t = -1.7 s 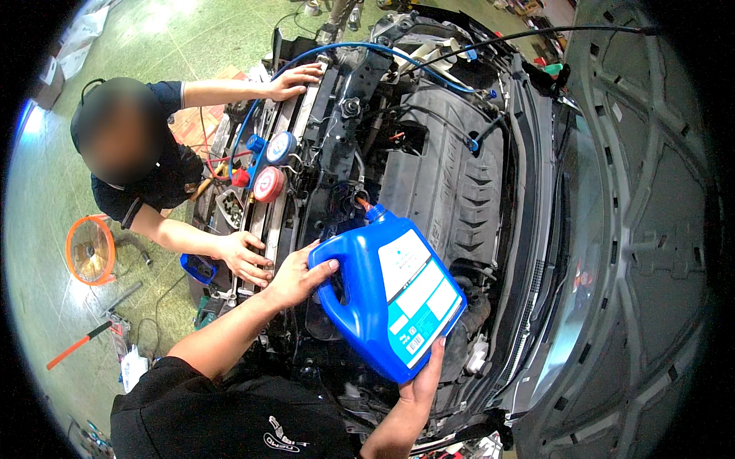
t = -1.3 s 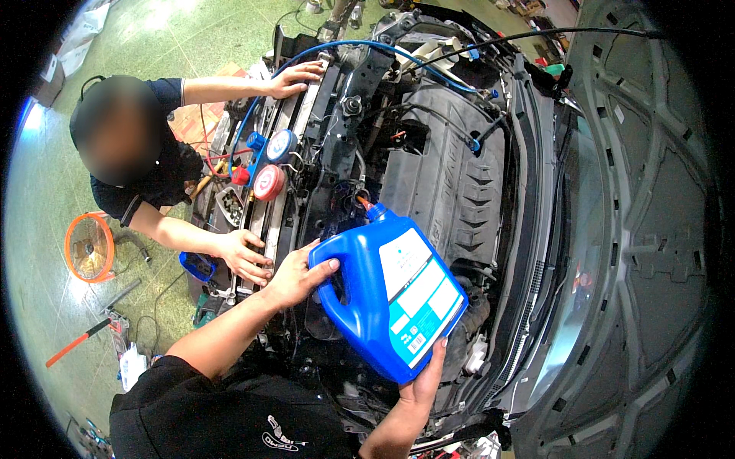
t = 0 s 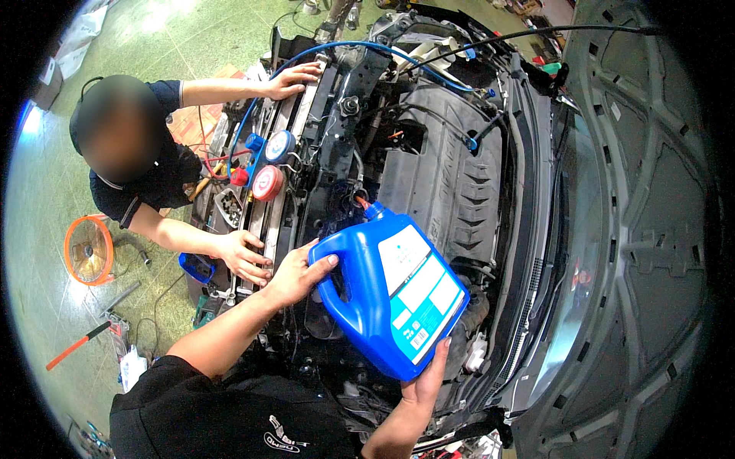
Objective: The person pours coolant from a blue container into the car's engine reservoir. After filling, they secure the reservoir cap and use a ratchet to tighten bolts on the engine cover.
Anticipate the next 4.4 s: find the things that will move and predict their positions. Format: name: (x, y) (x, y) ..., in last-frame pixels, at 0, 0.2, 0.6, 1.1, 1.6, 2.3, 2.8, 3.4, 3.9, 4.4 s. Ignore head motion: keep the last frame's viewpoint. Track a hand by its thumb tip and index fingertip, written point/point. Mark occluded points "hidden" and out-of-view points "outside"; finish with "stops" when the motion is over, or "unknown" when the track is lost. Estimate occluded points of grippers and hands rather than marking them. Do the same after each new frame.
blue coolant jug: (389, 294) (390, 294) (390, 293) (391, 292) (392, 292) (394, 290) (396, 289) (399, 286) (400, 285) (405, 271)
left hand: (335, 258)/(337, 256) (336, 259)/(337, 254) (336, 258)/(338, 254) (335, 257)/(337, 254) (335, 257)/(336, 255) (335, 253)/(336, 255) (335, 251)/(336, 257) (335, 249)/(330, 266) (332, 253)/(329, 274) (327, 240)/(328, 267)
right hand: (450, 339)/(429, 321) (451, 339)/(430, 321) (452, 340)/(431, 322) (454, 341)/(433, 322) (457, 341)/(435, 323) (463, 341)/(440, 322) (464, 341)/(441, 321) (469, 339)/(450, 319) (470, 342)/(457, 320) (476, 328)/(470, 303)

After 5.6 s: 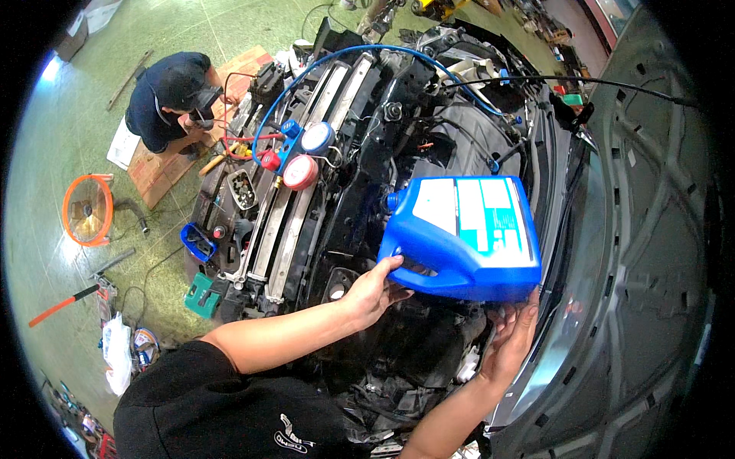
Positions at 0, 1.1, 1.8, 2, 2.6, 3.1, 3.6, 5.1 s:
blue coolant jug: (462, 238) (531, 221) (515, 208) stops
black rubber hose with clamp: hidden hidden (476, 301) (476, 301) (462, 283) (471, 294) (463, 293) (473, 299)
left hand: (399, 257)/(408, 262) (529, 219)/(519, 198) (497, 201)/(495, 182) (448, 293)/(457, 285) (448, 280)/(455, 272) (464, 300)/(471, 290) (456, 295)/(461, 283) (472, 299)/(469, 290)
right hand: (537, 306)/(531, 283) (367, 409)/(382, 404) (343, 399)/(352, 393) (340, 398)/(346, 394) (338, 403)/(345, 397) (333, 401)/(341, 397) (465, 391)/(477, 389) (469, 311)/(474, 325)

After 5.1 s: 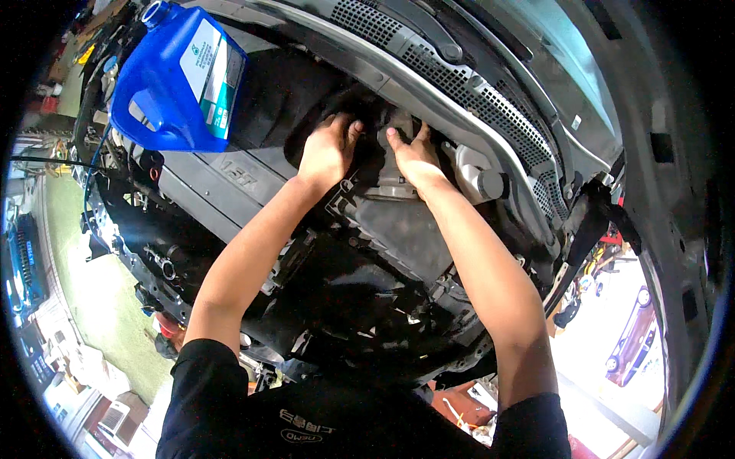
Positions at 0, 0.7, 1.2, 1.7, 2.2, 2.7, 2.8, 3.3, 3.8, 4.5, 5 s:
black rubber hose with clamp: (354, 129) (351, 137) (356, 132) (362, 132) (366, 124) (348, 132) (351, 130) (342, 136) stops
left hand: (356, 128)/(345, 125) (346, 130)/(344, 133) (357, 113)/(349, 116) (362, 118)/(354, 122) (370, 121)/(359, 119) (334, 105)/(346, 121) (340, 108)/(346, 122) (308, 189)/(301, 174) (323, 177)/(311, 160) (330, 151)/(316, 127) (342, 148)/(330, 123)

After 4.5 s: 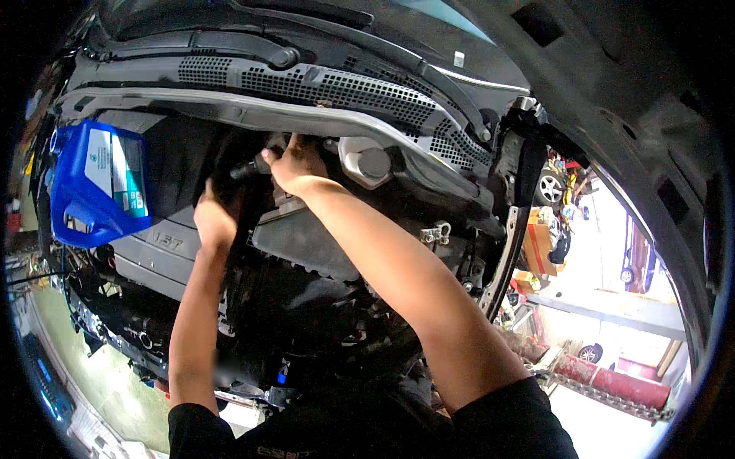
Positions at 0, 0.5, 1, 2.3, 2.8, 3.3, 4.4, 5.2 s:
black rubber hose with clamp: (242, 171) (240, 174) (245, 171) (241, 167) (240, 167) (243, 170) (254, 165) (258, 165)
left hand: (237, 191)/(218, 174) (244, 184)/(230, 166) (245, 184)/(239, 173) (251, 171)/(245, 153) (257, 179)/(238, 148) (257, 185)/(248, 159) (258, 184)/(251, 158) (262, 179)/(248, 162)
right hand: (265, 151)/(301, 122) (267, 149)/(303, 123) (270, 148)/(305, 124) (271, 148)/(308, 123) (272, 148)/(307, 119) (270, 149)/(307, 123) (260, 179)/(271, 150) (257, 176)/(267, 152)

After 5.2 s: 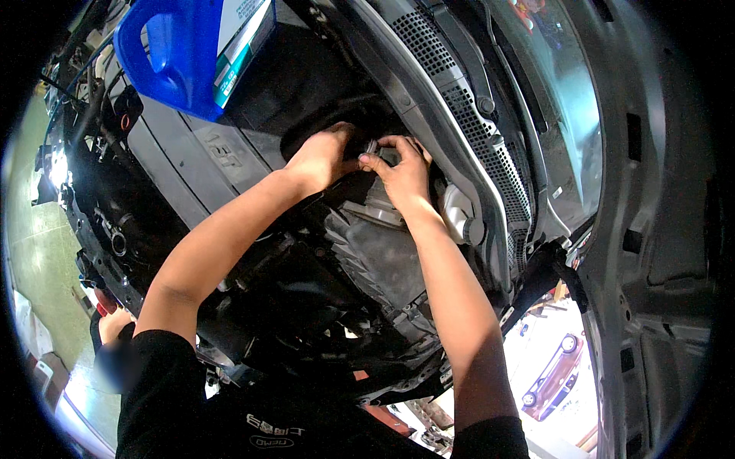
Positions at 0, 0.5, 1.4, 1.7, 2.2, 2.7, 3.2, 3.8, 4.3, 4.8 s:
left hand: (359, 163)/(353, 137) (363, 163)/(361, 137) (366, 167)/(374, 137) (364, 171)/(374, 136) (361, 173)/(363, 137) (396, 440)/(403, 422) (248, 449)/(240, 444) outside (272, 429)/(267, 427) (246, 356)/(240, 355)
right hand: (360, 159)/(381, 145) (361, 153)/(384, 136) (364, 161)/(385, 136) (368, 171)/(386, 129) (377, 173)/(383, 123) (406, 208)/(420, 167) (285, 386)/(270, 361) (264, 370)/(268, 343) (257, 378)/(272, 351) (255, 376)/(279, 351)

